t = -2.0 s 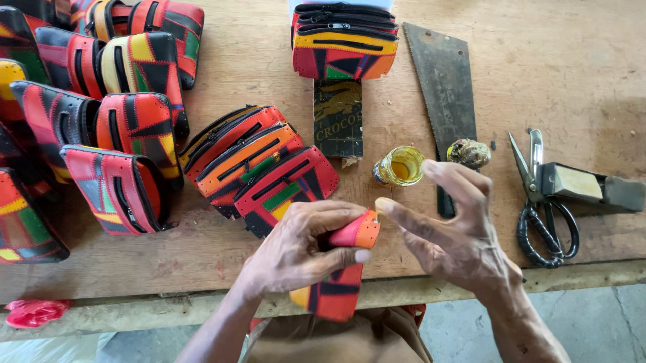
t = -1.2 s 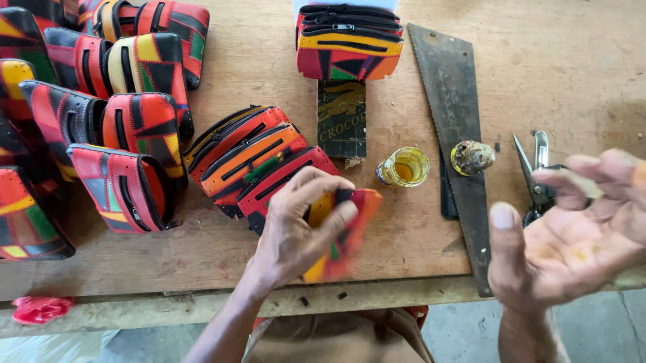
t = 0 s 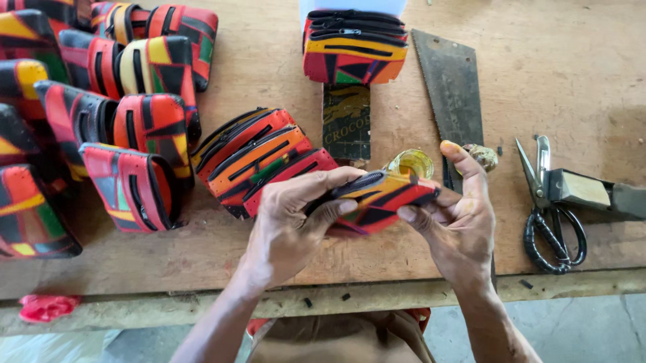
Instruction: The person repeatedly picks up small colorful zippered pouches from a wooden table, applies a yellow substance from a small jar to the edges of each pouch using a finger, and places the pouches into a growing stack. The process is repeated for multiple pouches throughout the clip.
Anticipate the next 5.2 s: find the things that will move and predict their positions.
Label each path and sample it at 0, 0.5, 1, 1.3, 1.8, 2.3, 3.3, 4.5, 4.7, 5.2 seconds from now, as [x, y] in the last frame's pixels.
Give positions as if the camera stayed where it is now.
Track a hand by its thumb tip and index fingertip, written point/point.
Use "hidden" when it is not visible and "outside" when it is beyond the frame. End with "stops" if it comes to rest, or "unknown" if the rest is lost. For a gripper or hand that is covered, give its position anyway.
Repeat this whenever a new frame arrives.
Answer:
patchwork zip pouch with yellow top band: [371, 202] [384, 70] [379, 64] [364, 70] stops
patchwork zip pouch with pink-red top band: [288, 176] [288, 176] [288, 176] [288, 176] [318, 194] [346, 207] [346, 227] [349, 223] [351, 221] [351, 215]
left hand: [356, 198]/[368, 161] [383, 51]/[429, 34] [381, 51]/[410, 23] [379, 54]/[399, 20] [332, 177]/[340, 157] [370, 241]/[357, 164] [368, 207]/[356, 174] [359, 215]/[355, 189] [360, 218]/[356, 188] [361, 211]/[358, 186]
right hand: [403, 206]/[449, 146] [460, 209]/[497, 170] [470, 204]/[502, 172] [472, 203]/[508, 170] [442, 214]/[478, 176] [382, 224]/[413, 178] [420, 205]/[415, 174] [381, 256]/[385, 202] [380, 255]/[383, 206] [387, 240]/[390, 202]

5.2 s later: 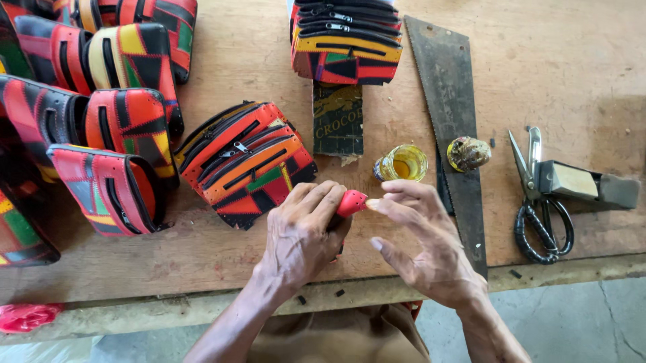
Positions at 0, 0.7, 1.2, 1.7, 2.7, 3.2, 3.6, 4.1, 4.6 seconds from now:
patchwork zip pouch with pink-red top band: [336, 215] [319, 245] [301, 277] [299, 281] [345, 240] [343, 249] [355, 259] [335, 225] [333, 214]
left hand: [347, 213]/[343, 188] [342, 239]/[347, 209] [349, 266]/[339, 252] [347, 275]/[349, 252] [352, 226]/[336, 189] [324, 242]/[354, 212] [372, 290]/[375, 250] [356, 238]/[341, 196] [347, 221]/[334, 196]
right hand: [374, 243]/[377, 204] [375, 249]/[369, 216] [395, 231]/[379, 224] [410, 224]/[373, 227] [369, 252]/[398, 167] [366, 243]/[403, 157] [366, 242]/[409, 152] [396, 206]/[402, 166] [425, 204]/[443, 177]

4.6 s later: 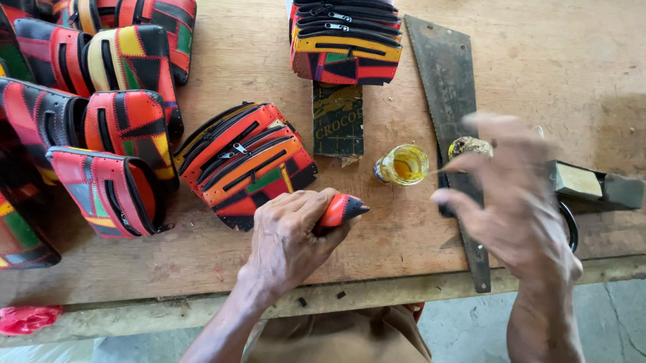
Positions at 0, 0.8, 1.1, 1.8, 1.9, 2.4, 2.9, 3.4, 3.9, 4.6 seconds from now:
patchwork zip pouch with pink-red top band: [335, 215] [332, 214] [340, 217] [330, 251] [328, 234] [313, 202] [345, 184] [355, 209] [330, 215] [321, 210]
left hand: [349, 222]/[336, 197] [349, 221]/[337, 201] [355, 229]/[344, 204] [349, 262]/[355, 248] [327, 240]/[355, 222] [249, 164]/[318, 156] [226, 173]/[278, 138] [388, 243]/[380, 179] [367, 233]/[352, 183] [355, 218]/[348, 192]
right hand: [428, 205]/[446, 178] [371, 251]/[379, 203] [376, 260]/[382, 210] [425, 207]/[433, 179] [467, 200]/[545, 167] [411, 217]/[490, 161] [389, 219]/[448, 153] [399, 250]/[451, 173] [400, 206]/[405, 166] [447, 227]/[471, 186]

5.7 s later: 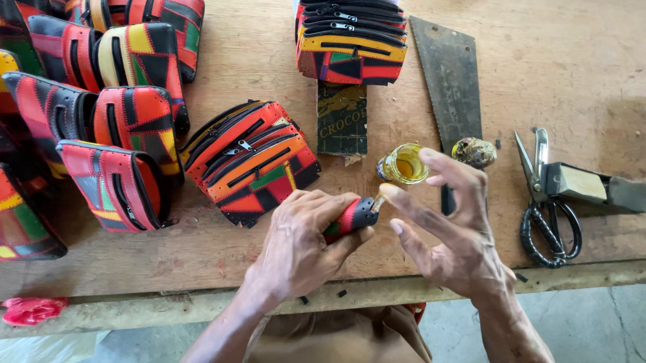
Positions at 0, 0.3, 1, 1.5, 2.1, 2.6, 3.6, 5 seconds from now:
patchwork zip pouch with pink-red top band: [341, 219] [343, 226] [352, 254] [366, 213] [361, 224] [346, 209] [344, 209] [340, 249]
left hand: [370, 236]/[359, 200] [370, 248]/[363, 212] [367, 278]/[359, 169] [388, 247]/[361, 174] [369, 229]/[358, 171] [356, 218]/[349, 188] [353, 219]/[345, 204] [355, 203]/[350, 198]
right hand: [394, 226]/[384, 201] [399, 234]/[397, 203] [414, 255]/[481, 157] [392, 218]/[434, 153] [378, 226]/[408, 159] [378, 241]/[384, 202] [394, 226]/[382, 202] [381, 267]/[383, 266]

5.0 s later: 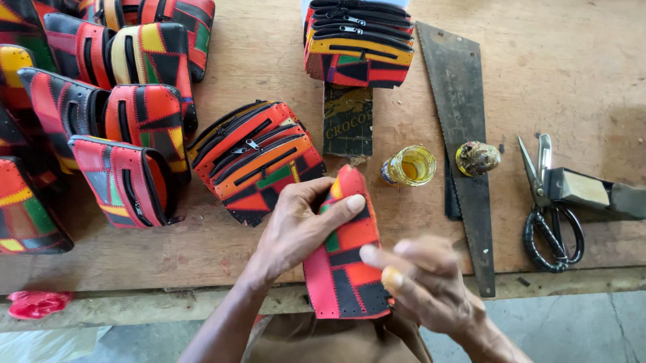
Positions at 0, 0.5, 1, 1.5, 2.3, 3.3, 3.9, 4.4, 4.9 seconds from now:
patchwork zip pouch with pink-red top band: [345, 247] [402, 173] [382, 68] [361, 71] stops
patchwork zip pouch with orange top band: [268, 178] [268, 178] [268, 178] [268, 178] [284, 193] [285, 211] [320, 195] [338, 204] [347, 204]
left hand: [361, 202]/[356, 197] [360, 152]/[388, 130] [352, 56]/[387, 34] [378, 40]/[390, 22] [305, 179]/[303, 153] [302, 196]/[274, 154] [341, 204]/[328, 158] [350, 218]/[347, 179] [357, 217]/[353, 184]
right hand: [386, 265]/[388, 263] [428, 193]/[484, 143] [500, 191]/[551, 163] [494, 193]/[535, 166] [451, 199]/[500, 159] [358, 218]/[357, 176] [419, 209]/[423, 168] [411, 199]/[410, 164] [432, 206]/[432, 174]

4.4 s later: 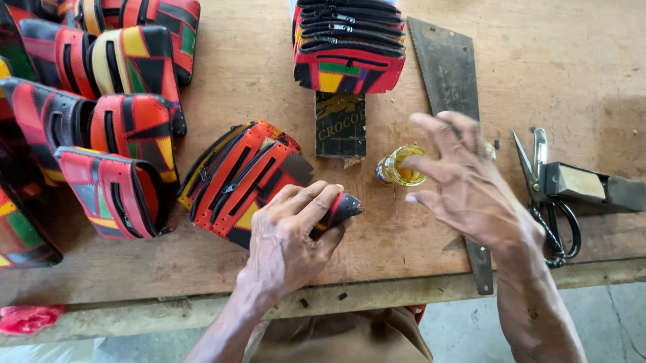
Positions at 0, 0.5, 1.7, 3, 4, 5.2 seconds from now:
patchwork zip pouch with orange top band: [331, 214] [338, 214] [345, 207] [313, 271] [334, 243] [335, 233]
left hand: [344, 226]/[340, 187] [351, 225]/[346, 191] [352, 218]/[343, 184] [351, 265]/[356, 237] [363, 257]/[346, 199] [368, 251]/[351, 213]
right hand: [405, 203]/[404, 168] [426, 210]/[426, 178] [380, 238]/[386, 200] [398, 232]/[378, 228] [392, 252]/[431, 175] [417, 213]/[423, 178]

